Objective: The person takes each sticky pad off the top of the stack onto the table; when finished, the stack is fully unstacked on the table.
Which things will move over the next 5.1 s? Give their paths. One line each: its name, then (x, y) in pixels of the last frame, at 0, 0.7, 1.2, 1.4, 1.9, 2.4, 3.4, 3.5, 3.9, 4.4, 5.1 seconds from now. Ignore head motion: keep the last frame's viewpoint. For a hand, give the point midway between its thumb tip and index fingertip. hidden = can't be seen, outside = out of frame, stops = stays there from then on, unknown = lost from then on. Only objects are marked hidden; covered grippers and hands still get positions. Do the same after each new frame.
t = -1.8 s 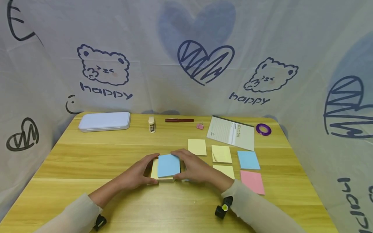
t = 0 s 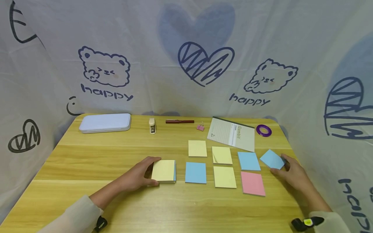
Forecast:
yellow sticky pad: (163, 170) (163, 170) (163, 170) (163, 170) (163, 170) (165, 169) (191, 169) (195, 169) (216, 169) (253, 175) (283, 189)
right hand: (271, 159) (237, 152) (198, 157) (183, 162) (167, 167) (168, 166) (192, 166) (196, 166) (216, 166) (250, 173) (280, 186)

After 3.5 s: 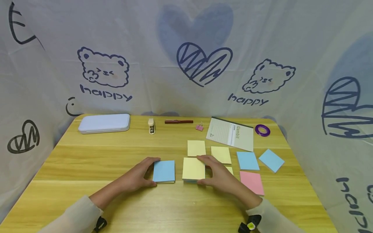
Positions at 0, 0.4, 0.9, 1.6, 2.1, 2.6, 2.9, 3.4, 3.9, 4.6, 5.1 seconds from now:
yellow sticky pad: (194, 168) (215, 169) (251, 174) (282, 188) stops
blue sticky pad: (164, 171) (164, 171) (164, 171) (164, 171) (164, 171) (164, 171) (164, 171) (164, 171) (166, 171) (176, 172) (185, 181)
right hand: (195, 166) (215, 166) (249, 172) (279, 185) (256, 173) (207, 168) (189, 168) (169, 168) (169, 168) (177, 170) (186, 178)

